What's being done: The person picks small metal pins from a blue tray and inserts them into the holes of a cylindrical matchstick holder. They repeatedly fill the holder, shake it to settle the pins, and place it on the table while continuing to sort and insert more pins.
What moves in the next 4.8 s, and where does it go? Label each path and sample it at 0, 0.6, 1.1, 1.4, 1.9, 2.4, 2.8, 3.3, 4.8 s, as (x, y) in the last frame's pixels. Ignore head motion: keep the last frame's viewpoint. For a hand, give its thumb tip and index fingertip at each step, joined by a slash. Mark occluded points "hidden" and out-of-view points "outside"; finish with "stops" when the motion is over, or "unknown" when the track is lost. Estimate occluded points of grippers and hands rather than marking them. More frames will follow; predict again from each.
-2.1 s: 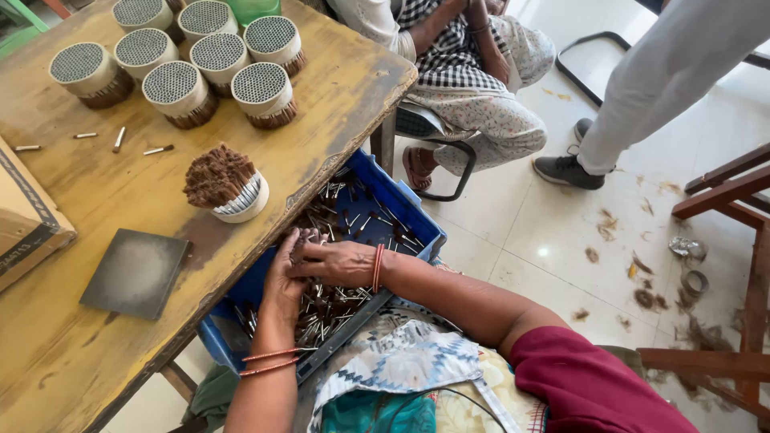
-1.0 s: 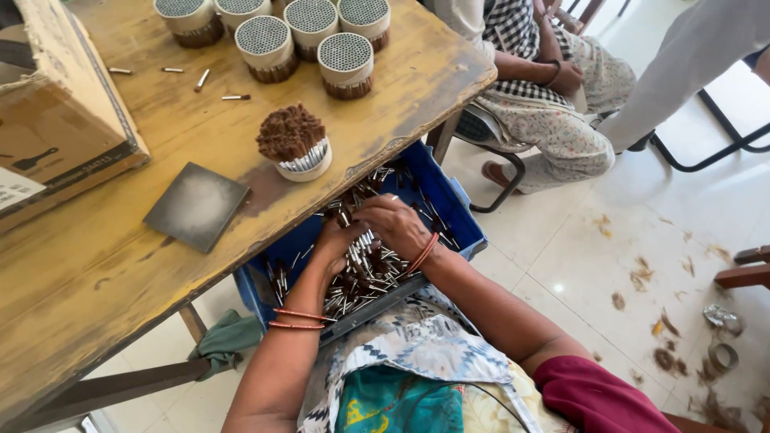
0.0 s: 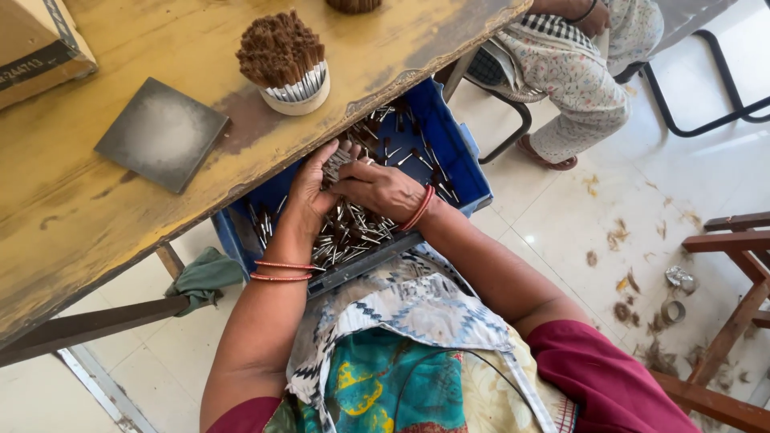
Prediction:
bunch of metal pins with brown bristles: (338, 164) (357, 159) (350, 160) (354, 158) (347, 157) (353, 152) (344, 163) (340, 152) (331, 183)
left hand: (335, 143)/(339, 139) (367, 173)/(362, 154) (359, 143)/(362, 138) (376, 174)/(371, 141) (368, 172)/(362, 146) (373, 174)/(369, 145) (358, 154)/(360, 146) (359, 172)/(350, 150) (320, 159)/(323, 158)
right hand: (347, 199)/(334, 188) (357, 172)/(352, 140) (367, 175)/(362, 161) (350, 196)/(350, 126) (368, 167)/(357, 147) (369, 166)/(362, 151) (379, 154)/(376, 141) (356, 162)/(357, 140) (362, 191)/(351, 175)

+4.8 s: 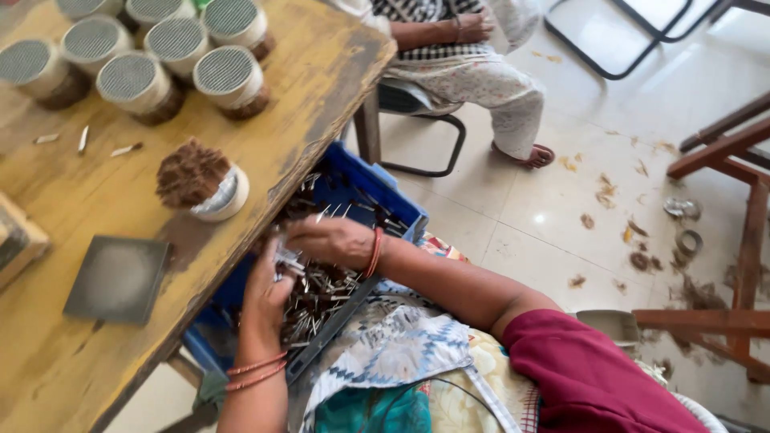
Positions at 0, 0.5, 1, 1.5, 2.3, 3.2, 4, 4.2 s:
bunch of metal pins with brown bristles: (285, 253) (285, 234) (288, 231) (277, 237) (302, 245) (280, 228) (296, 234) (293, 224)
left hand: (274, 232)/(278, 230) (316, 239)/(307, 210) (295, 219)/(294, 209) (284, 217)/(290, 213) (315, 234)/(306, 208) (291, 218)/(289, 203) (322, 237)/(317, 219) (315, 224)/(315, 212)
right hand: (306, 254)/(290, 244) (291, 271)/(256, 220) (303, 224)/(294, 215) (307, 252)/(286, 248) (304, 268)/(268, 218) (303, 222)/(287, 211) (299, 253)/(285, 237) (309, 243)/(294, 237)

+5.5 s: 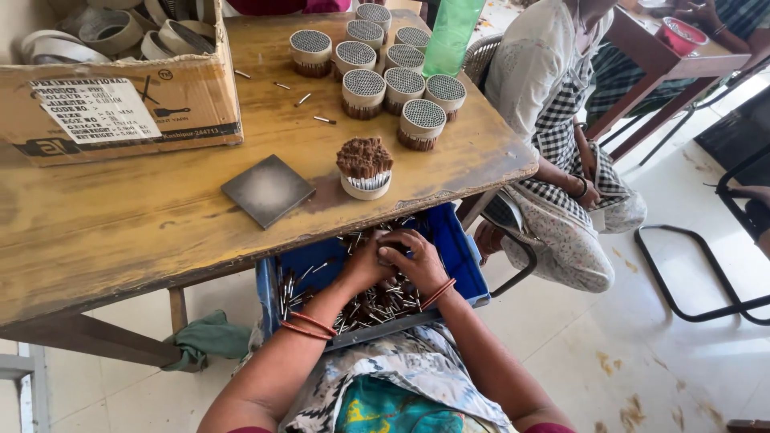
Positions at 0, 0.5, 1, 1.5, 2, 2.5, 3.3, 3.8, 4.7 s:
bunch of metal pins with brown bristles: (389, 250) (385, 243) (393, 236) (325, 168) (312, 175) (310, 183) (338, 204) (336, 191) (308, 177)
left hand: (393, 266)/(392, 238) (398, 263)/(394, 233) (402, 263)/(399, 205) (338, 165)/(337, 166) (329, 168)/(331, 165) (332, 184)/(332, 179) (357, 214)/(360, 202) (353, 198)/(354, 184) (328, 166)/(332, 177)
right hand: (382, 252)/(385, 232) (403, 235)/(405, 235) (394, 249)/(396, 231) (375, 172)/(373, 164) (368, 177)/(363, 159) outside/(730, 397) (348, 230)/(343, 154) (363, 185)/(361, 172) (352, 201)/(349, 140)

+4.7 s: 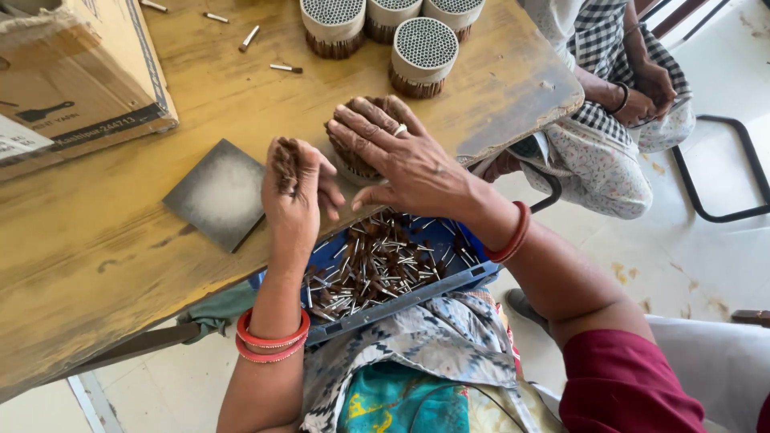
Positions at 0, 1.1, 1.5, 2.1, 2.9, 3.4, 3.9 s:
cylindrical holder filled with brown bristle pins: (355, 159) (358, 147) (359, 154) (348, 127) stops
left hand: (309, 152)/(317, 161) (390, 180)/(314, 97) (393, 187)/(319, 101) (368, 180)/(335, 130) (350, 213)/(327, 178) (361, 231)/(346, 183) (363, 196)/(351, 194)
right hand: (349, 204)/(333, 118) (384, 177)/(367, 171) (370, 171)/(365, 166) (392, 195)/(378, 124) (412, 215)/(391, 185) (383, 237)/(361, 184) (379, 206)/(386, 188)

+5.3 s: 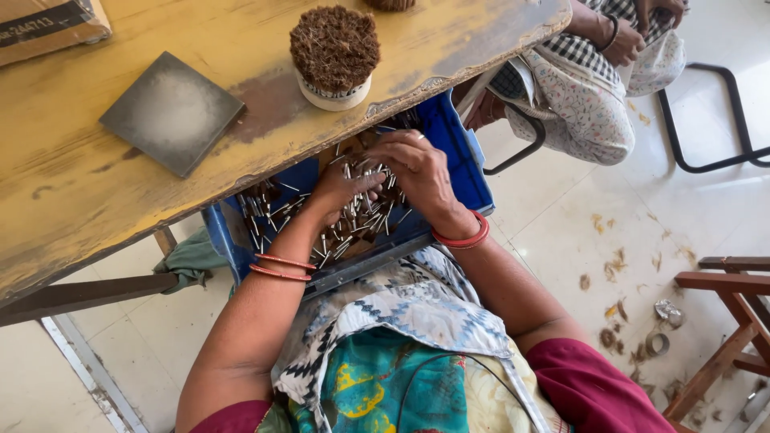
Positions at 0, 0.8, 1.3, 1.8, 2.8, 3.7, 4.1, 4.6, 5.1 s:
left hand: (379, 180)/(374, 165) (361, 148)/(366, 145) (378, 172)/(372, 157) (384, 181)/(375, 151) (365, 152)/(370, 151) (381, 177)/(373, 151) (365, 153)/(369, 146) (379, 177)/(381, 160) (370, 151)/(369, 134)
right hand: (378, 163)/(369, 154) (376, 167)/(368, 155) (376, 180)/(367, 165) (374, 171)/(373, 148) (364, 211)/(352, 198) (380, 178)/(367, 158) (357, 203)/(355, 163) (372, 177)/(361, 152) (376, 183)/(369, 167)

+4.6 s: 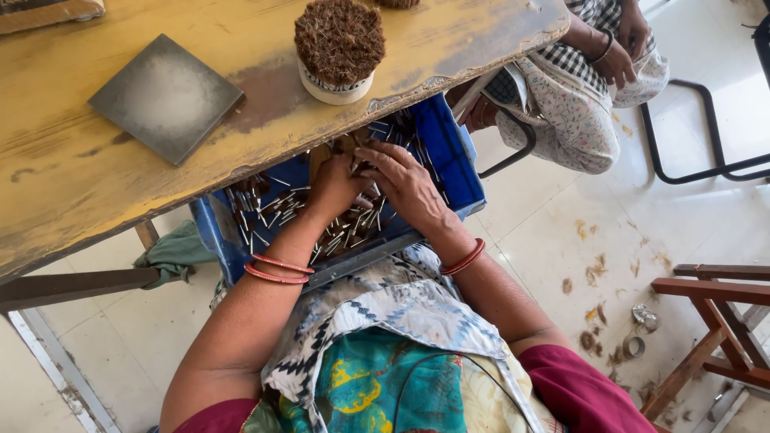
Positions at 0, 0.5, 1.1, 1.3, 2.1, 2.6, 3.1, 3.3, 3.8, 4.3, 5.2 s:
bunch of metal pins with brown bristles: (357, 164) (352, 166) (353, 161) (346, 163) (342, 163) (353, 177) (354, 165) (359, 168) (358, 159) (358, 181) (384, 167)
left hand: (373, 177)/(376, 160) (366, 150)/(365, 133) (374, 168)/(371, 153) (354, 151)/(358, 141) (348, 144)/(351, 141) (383, 186)/(389, 169) (367, 175)/(368, 161) (366, 179)/(370, 160) (371, 159)/(376, 149) (376, 187)/(382, 164) (396, 176)/(380, 123)
right hand: (368, 176)/(358, 151) (372, 182)/(366, 166) (374, 170)/(372, 160) (363, 181)/(362, 157) (372, 184)/(361, 170) (354, 212)/(344, 151) (360, 186)/(354, 164) (363, 187)/(355, 171) (380, 175)/(381, 162) (355, 210)/(342, 144) (388, 178)/(385, 146)

